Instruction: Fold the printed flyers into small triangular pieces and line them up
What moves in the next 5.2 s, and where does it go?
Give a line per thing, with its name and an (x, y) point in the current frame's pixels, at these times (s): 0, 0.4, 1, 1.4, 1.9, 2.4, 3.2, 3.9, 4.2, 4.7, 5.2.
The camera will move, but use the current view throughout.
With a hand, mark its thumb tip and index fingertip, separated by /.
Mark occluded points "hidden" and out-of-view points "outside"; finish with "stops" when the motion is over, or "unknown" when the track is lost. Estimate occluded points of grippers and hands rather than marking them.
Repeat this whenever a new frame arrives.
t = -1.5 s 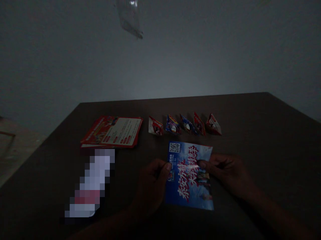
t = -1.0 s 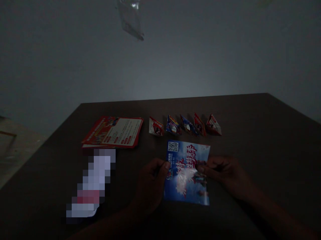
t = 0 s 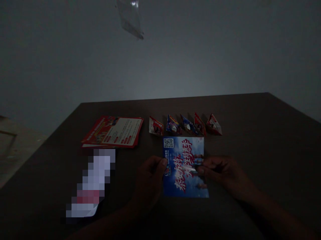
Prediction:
blue printed flyer: (185, 166) (184, 164) (181, 161) (181, 161) (181, 160) (180, 160) (185, 164) (187, 166) (187, 166) (192, 167) (187, 168)
left hand: (167, 160)/(165, 171) (166, 159)/(165, 170) (165, 158)/(164, 167) (164, 157)/(164, 167) (164, 156)/(163, 166) (163, 156)/(162, 166) (167, 160)/(166, 171) (168, 163)/(167, 169) (167, 163)/(166, 169) (176, 179)/(179, 162) (177, 179)/(179, 166)
right hand: (197, 171)/(201, 177) (197, 171)/(202, 179) (196, 171)/(199, 178) (195, 174)/(199, 180) (195, 177)/(202, 184) (195, 182)/(199, 181) (199, 165)/(200, 168) (201, 165)/(201, 166) (201, 165)/(202, 168) (204, 161)/(204, 163) (203, 168)/(196, 152)

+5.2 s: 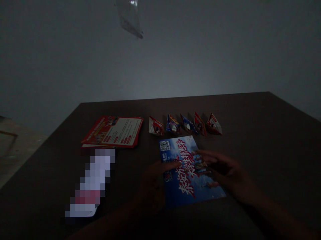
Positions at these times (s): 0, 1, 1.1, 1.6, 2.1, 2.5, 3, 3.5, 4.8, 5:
blue printed flyer: (187, 169) (191, 160) (192, 158) (195, 196) (194, 203) (188, 192) (188, 190) (187, 189) (187, 191) (187, 194)
left hand: (177, 179)/(179, 166) (174, 174)/(178, 186) (173, 173)/(177, 186) (175, 169)/(179, 169) (187, 182)/(183, 193) (176, 174)/(175, 185) (176, 173)/(179, 180) (176, 173)/(180, 180) (175, 172)/(178, 176) (176, 173)/(177, 179)
right hand: (204, 168)/(197, 152) (206, 169)/(199, 177) (209, 164)/(201, 174) (206, 175)/(214, 199) (195, 183)/(213, 199) (199, 179)/(194, 162) (196, 174)/(193, 173) (196, 175)/(194, 173) (198, 174)/(200, 176) (199, 173)/(201, 177)

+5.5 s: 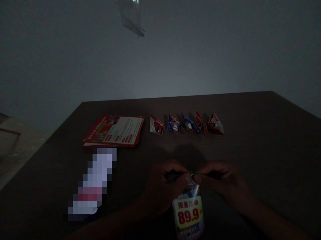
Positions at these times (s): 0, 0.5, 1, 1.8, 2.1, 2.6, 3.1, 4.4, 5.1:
blue printed flyer: (189, 207) (193, 198) (194, 204) (184, 191) (168, 164) (180, 175) (180, 170) (185, 173) (184, 161)
left hand: (188, 177)/(189, 180) (180, 168)/(180, 174) (187, 174)/(188, 172) (180, 158)/(180, 165) (161, 144)/(161, 149) (170, 153)/(171, 157) (178, 170)/(179, 168) (179, 176)/(185, 164) (188, 192)/(193, 186)
right hand: (195, 179)/(196, 181) (200, 169)/(201, 172) (197, 175)/(199, 180) (190, 179)/(191, 186) (204, 174)/(206, 182) (195, 174)/(194, 169) (199, 172)/(196, 167) (204, 175)/(194, 170) (200, 173)/(196, 174)

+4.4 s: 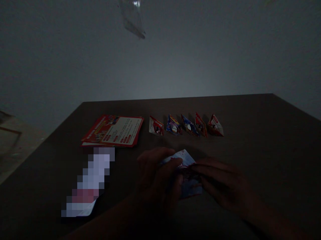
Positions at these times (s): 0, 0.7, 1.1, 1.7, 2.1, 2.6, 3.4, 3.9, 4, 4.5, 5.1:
blue printed flyer: (182, 173) (181, 162) (182, 167) (183, 172) (185, 170) stops
left hand: (175, 176)/(181, 163) (185, 193)/(190, 188) (188, 204)/(195, 199) (185, 202)/(190, 194) (182, 193)/(186, 193) (179, 178)/(178, 181) (178, 174)/(176, 176) (176, 173)/(172, 177) (175, 173)/(172, 175) (175, 172)/(172, 173) (174, 172)/(171, 173)
right hand: (202, 176)/(191, 170) (197, 174)/(194, 175) (196, 175)/(194, 176) (196, 179)/(190, 175) (199, 182)/(192, 178) (201, 182)/(192, 180) (196, 185)/(191, 184) (196, 185)/(193, 185) (197, 188)/(193, 185) (194, 183)/(189, 184) (196, 192)/(191, 186)

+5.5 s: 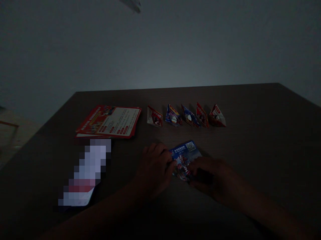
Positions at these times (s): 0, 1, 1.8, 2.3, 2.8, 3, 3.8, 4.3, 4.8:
left hand: (173, 162)/(171, 164) (172, 161)/(170, 163) (179, 172)/(176, 160) (159, 162)/(167, 160) (175, 173)/(174, 169) (181, 181)/(177, 170) (162, 167)/(165, 163) (149, 163)/(163, 164) (177, 179)/(181, 170)
right hand: (195, 183)/(191, 177) (193, 185)/(178, 156) (192, 184)/(179, 157) (192, 184)/(181, 158) (191, 183)/(180, 159) (191, 185)/(180, 159) (190, 184)/(180, 160) (191, 183)/(181, 160) (191, 176)/(183, 153)

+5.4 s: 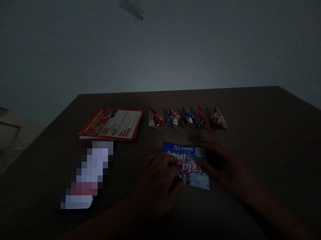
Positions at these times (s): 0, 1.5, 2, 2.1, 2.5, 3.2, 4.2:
blue printed flyer: (186, 165) (181, 163) (183, 162) (182, 162) (182, 164) (181, 161) (185, 157)
left hand: (181, 183)/(183, 172) (166, 176)/(176, 159) (177, 181)/(185, 177) (177, 180)/(184, 175) (184, 190)/(188, 169) (192, 196)/(193, 181) (181, 180)/(189, 176)
right hand: (201, 160)/(199, 147) (199, 167)/(190, 167) (201, 167)/(188, 160) (202, 164)/(191, 159) (200, 166)/(188, 160) (201, 165)/(189, 160) (197, 169)/(193, 166)

